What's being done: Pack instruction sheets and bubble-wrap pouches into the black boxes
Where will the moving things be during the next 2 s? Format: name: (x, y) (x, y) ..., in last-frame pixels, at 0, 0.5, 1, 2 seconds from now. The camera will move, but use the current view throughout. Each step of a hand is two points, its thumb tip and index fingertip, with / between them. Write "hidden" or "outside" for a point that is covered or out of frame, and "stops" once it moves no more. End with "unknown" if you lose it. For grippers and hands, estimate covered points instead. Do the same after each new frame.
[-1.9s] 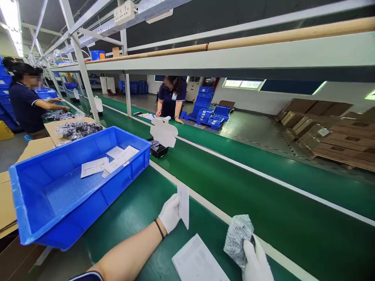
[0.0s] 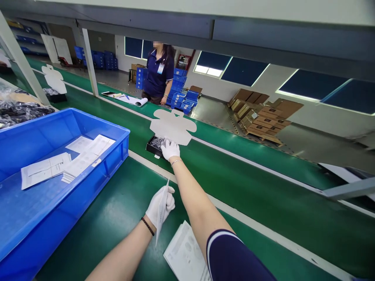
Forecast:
white instruction sheet: (162, 211) (176, 189) (192, 178) (221, 160)
bubble-wrap pouch with black part: (161, 144) (183, 157) stops
white instruction sheet: (186, 254) (186, 254) (186, 254) (201, 274)
left hand: (171, 192)/(174, 193) (161, 184)/(161, 183) (165, 185)/(159, 177) (202, 248)/(208, 240)
right hand: (162, 146)/(167, 141) (179, 172)/(174, 167) unknown

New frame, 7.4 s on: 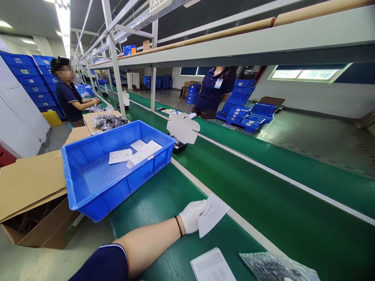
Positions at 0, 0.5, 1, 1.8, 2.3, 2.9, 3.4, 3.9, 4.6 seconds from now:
white instruction sheet: (212, 215) (203, 215) (206, 229) (201, 246) (213, 205) (224, 159) (244, 170) stops
bubble-wrap pouch with black part: hidden hidden (227, 186) (195, 156) (227, 179) stops
white instruction sheet: (212, 268) (212, 268) (212, 268) (212, 268) (212, 268) (212, 268) (212, 268) outside outside
left hand: (207, 199)/(213, 209) (208, 203)/(212, 217) (210, 210)/(214, 222) (209, 204)/(212, 218) (195, 192)/(196, 193) (196, 195)/(197, 189) (212, 218)/(219, 215) (225, 250)/(239, 243) outside

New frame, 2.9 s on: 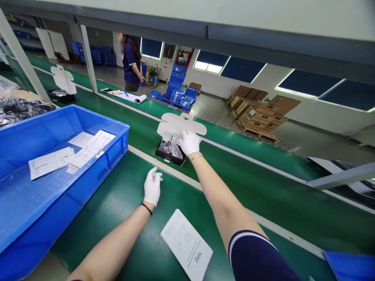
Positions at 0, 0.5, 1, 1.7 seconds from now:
white instruction sheet: (172, 134) (186, 140) stops
white instruction sheet: (186, 244) (186, 244) (225, 257) outside
left hand: (157, 174)/(157, 168) (172, 187)/(176, 183) (184, 208)/(191, 197) (209, 250)/(206, 249)
right hand: (181, 140)/(182, 135) (202, 234)/(199, 230) (208, 228)/(204, 227) outside

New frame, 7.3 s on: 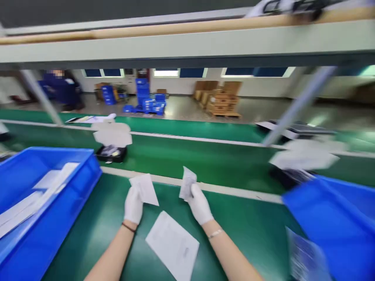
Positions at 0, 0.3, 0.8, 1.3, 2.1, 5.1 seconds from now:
white instruction sheet: (145, 189) (139, 206) (145, 211) (153, 212) (151, 145) (183, 148)
bubble-wrap pouch with black part: (187, 183) (155, 168) (126, 154) (135, 154) (183, 157) (183, 157)
left hand: (138, 187)/(138, 193) (132, 193)/(141, 191) (131, 192)/(140, 189) (135, 187)/(140, 187) (133, 189)/(129, 183) unknown
right hand: (184, 186)/(181, 183) (149, 164)/(149, 159) (122, 149)/(126, 151) (130, 155)/(129, 150) (150, 143)/(149, 141) outside

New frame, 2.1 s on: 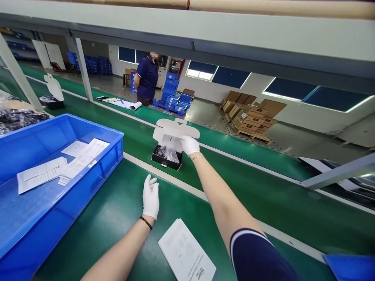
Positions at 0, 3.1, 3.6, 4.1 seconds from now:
white instruction sheet: (172, 143) (205, 157) stops
white instruction sheet: (186, 252) hidden hidden (125, 208)
bunch of bubble-wrap pouches: hidden outside outside (196, 227)
right hand: (181, 142)/(179, 140) outside unknown

